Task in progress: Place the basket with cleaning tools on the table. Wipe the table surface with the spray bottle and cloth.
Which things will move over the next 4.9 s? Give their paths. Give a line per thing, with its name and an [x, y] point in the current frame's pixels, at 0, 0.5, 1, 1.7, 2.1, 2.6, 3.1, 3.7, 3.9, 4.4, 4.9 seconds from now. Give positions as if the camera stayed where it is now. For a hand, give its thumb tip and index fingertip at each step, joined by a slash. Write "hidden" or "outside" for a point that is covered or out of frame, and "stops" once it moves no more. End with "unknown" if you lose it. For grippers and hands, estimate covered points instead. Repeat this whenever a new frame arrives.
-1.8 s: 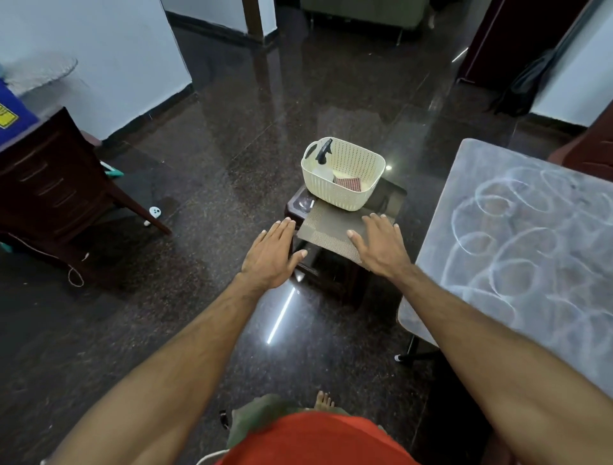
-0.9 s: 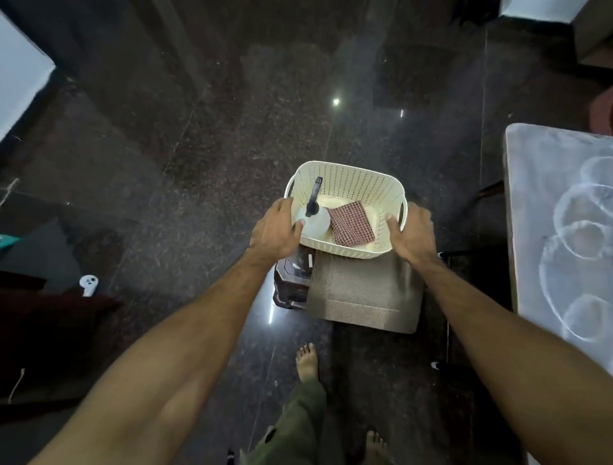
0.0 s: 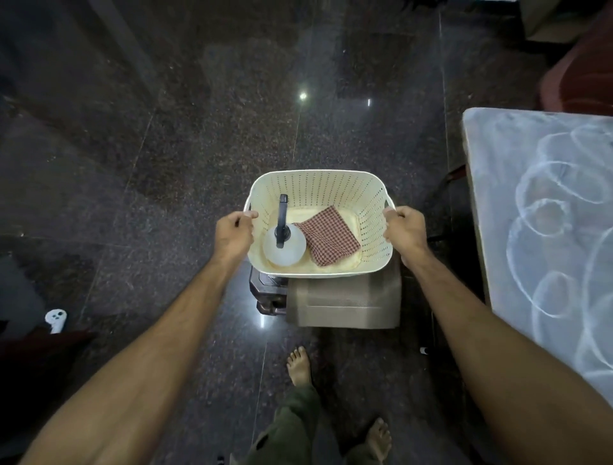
cream plastic basket: [320, 223] [439, 304] outside outside outside outside outside stops
white spray bottle with black nozzle: [284, 239] [284, 239] [284, 239] [284, 239] [284, 239] [284, 239] [542, 186] outside outside [529, 284] [545, 290]
red checkered cloth: [329, 237] [329, 237] [329, 237] [329, 237] [329, 237] [329, 237] [329, 237] [329, 237] [329, 237] [329, 237] [553, 201]
left hand: [246, 213]/[257, 214] [335, 270]/[350, 277] [566, 307]/[568, 315] outside outside outside outside outside outside outside outside
right hand: [387, 209]/[381, 220] [533, 266]/[532, 285] outside outside outside outside outside outside outside outside outside

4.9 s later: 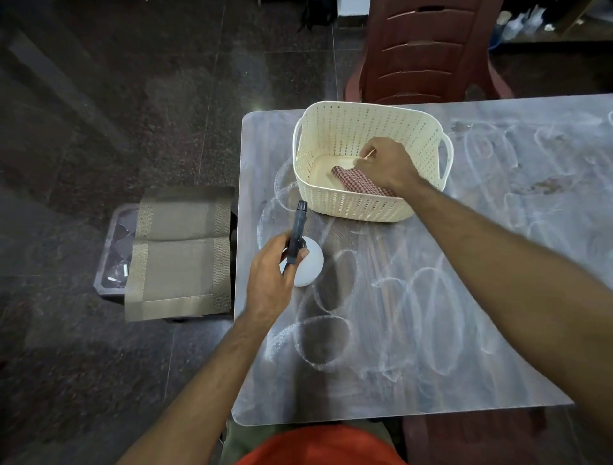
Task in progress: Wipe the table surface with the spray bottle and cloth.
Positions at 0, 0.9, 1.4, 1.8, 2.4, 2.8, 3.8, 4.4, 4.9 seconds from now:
red checkered cloth: [360, 182] [371, 170] [418, 134] [409, 217] [385, 258] [360, 292] [375, 283] [403, 291] [403, 307]
left hand: [303, 249]/[299, 238] [302, 249]/[299, 238] [302, 247]/[300, 238] [302, 252]/[278, 229] [397, 289]/[375, 270] [372, 262]/[371, 262] [326, 313]/[356, 291] [290, 297]/[283, 276] [324, 251]/[307, 217]
right hand: [357, 160]/[361, 157] [360, 164]/[368, 158] [429, 126]/[404, 123] [431, 203]/[406, 195] [399, 255]/[375, 251] [365, 276]/[352, 261] [367, 277]/[360, 274] [400, 287]/[397, 280] [398, 305]/[398, 294]

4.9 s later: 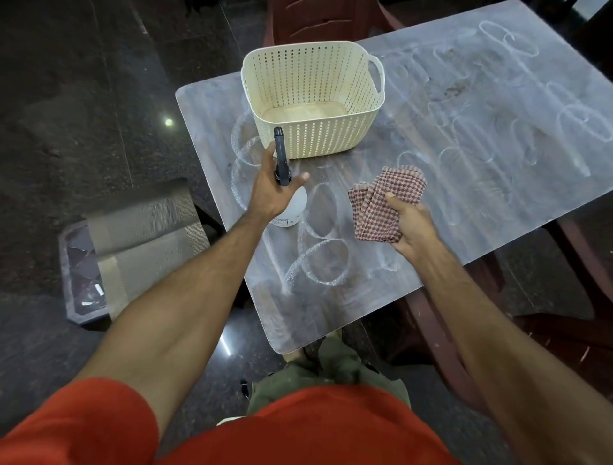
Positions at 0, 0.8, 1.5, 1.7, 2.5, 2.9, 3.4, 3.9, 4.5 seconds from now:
white spray bottle with black nozzle: [286, 195] [249, 333] [323, 299] [329, 300] [297, 437] [279, 396] [246, 356] [225, 339] [204, 302]
red checkered cloth: [385, 203] [359, 207] [434, 202] [450, 202] [392, 215] [363, 260] [342, 279] [347, 262] [314, 265]
left hand: [308, 175]/[281, 155] [258, 276]/[258, 280] [345, 247]/[346, 255] [358, 252]/[353, 259] [313, 369]/[309, 379] [285, 339]/[283, 336] [254, 299]/[251, 296] [234, 280]/[231, 277] [205, 248]/[205, 244]
right hand: [382, 199]/[378, 194] [355, 203]/[350, 198] [431, 197]/[426, 190] [447, 198]/[442, 192] [388, 213]/[382, 210] [360, 294]/[354, 265] [328, 312]/[321, 276] [331, 290]/[325, 255] [298, 290]/[296, 257]

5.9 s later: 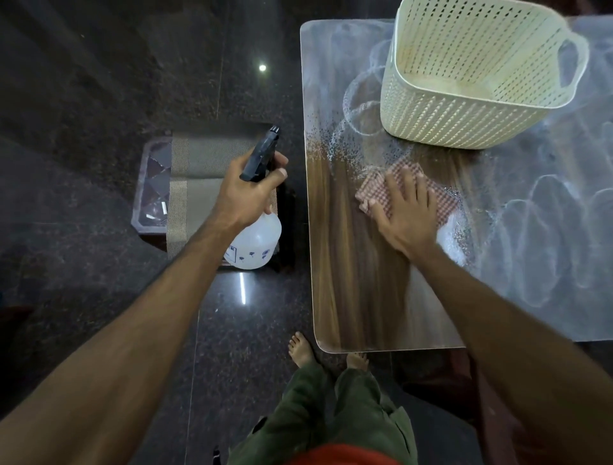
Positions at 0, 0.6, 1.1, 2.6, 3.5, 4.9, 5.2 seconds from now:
white spray bottle with black nozzle: [254, 222] [245, 218] [256, 219] [411, 221] [450, 209] [508, 242] [521, 247]
red checkered cloth: [405, 195] [365, 165] [384, 231] [462, 264] [542, 232] [582, 253] [499, 306]
left hand: [283, 169]/[284, 164] [273, 166]/[273, 161] [283, 165]/[285, 161] [458, 174]/[459, 171] [491, 163]/[487, 161] [556, 200]/[556, 197] [572, 205]/[572, 202]
right hand: [374, 200]/[392, 173] [334, 175]/[346, 146] [355, 247]/[365, 213] [427, 276]/[442, 244] [510, 236]/[521, 212] [546, 249]/[561, 230] [470, 323]/[475, 288]

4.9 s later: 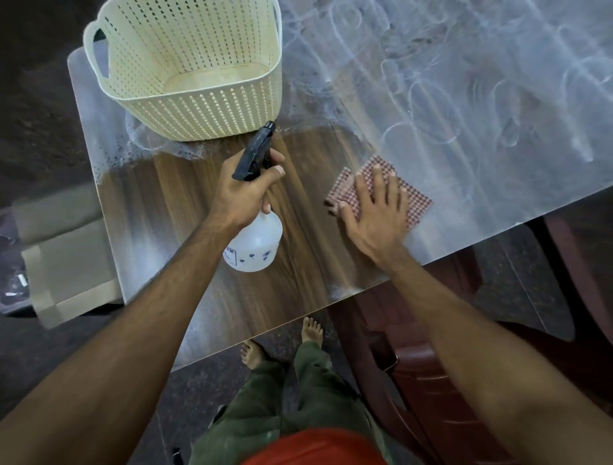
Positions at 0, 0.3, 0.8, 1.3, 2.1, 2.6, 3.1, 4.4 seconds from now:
white spray bottle with black nozzle: [253, 221] [262, 223] [277, 225] [318, 247] [269, 215] [270, 207] [269, 197] [261, 185]
red checkered cloth: [377, 196] [317, 271] [351, 227] [367, 251] [369, 231] [403, 187] [454, 177] [377, 104]
left hand: [278, 167]/[279, 164] [290, 168]/[290, 165] [319, 174]/[318, 172] [379, 225]/[371, 227] [305, 154]/[299, 170] [306, 150]/[307, 149] [301, 141]/[304, 138] [291, 130]/[291, 128]
right hand: [344, 204]/[360, 179] [290, 299]/[293, 262] [316, 241]/[330, 209] [307, 258]/[324, 236] [338, 248]/[353, 217] [369, 193]/[388, 170] [420, 173]/[443, 156] [345, 106]/[361, 86]

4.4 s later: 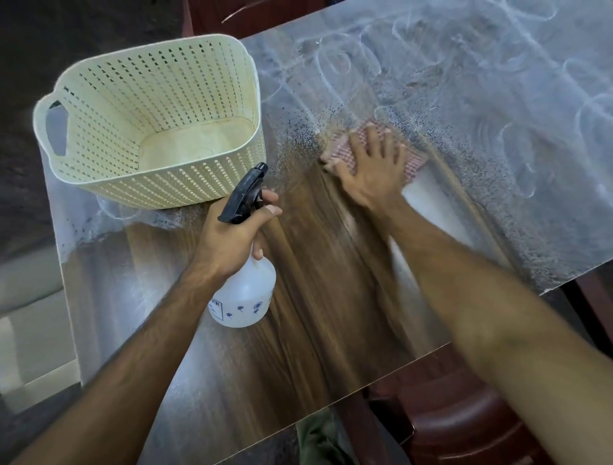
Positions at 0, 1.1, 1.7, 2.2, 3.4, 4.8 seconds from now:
white spray bottle with black nozzle: [241, 272] [306, 296] [327, 276] [341, 242] [316, 230] [335, 276]
red checkered cloth: [374, 155] [490, 263] [509, 253] [416, 233] [417, 139] [522, 199]
left hand: [275, 206]/[275, 202] [353, 230]/[351, 226] [370, 214]/[375, 212] [390, 183]/[391, 182] [353, 168]/[356, 168] [381, 214]/[384, 210]
right hand: [337, 161]/[355, 136] [449, 270]/[464, 237] [468, 256]/[485, 228] [382, 246]/[392, 214] [381, 146]/[397, 123] [483, 195]/[500, 174]

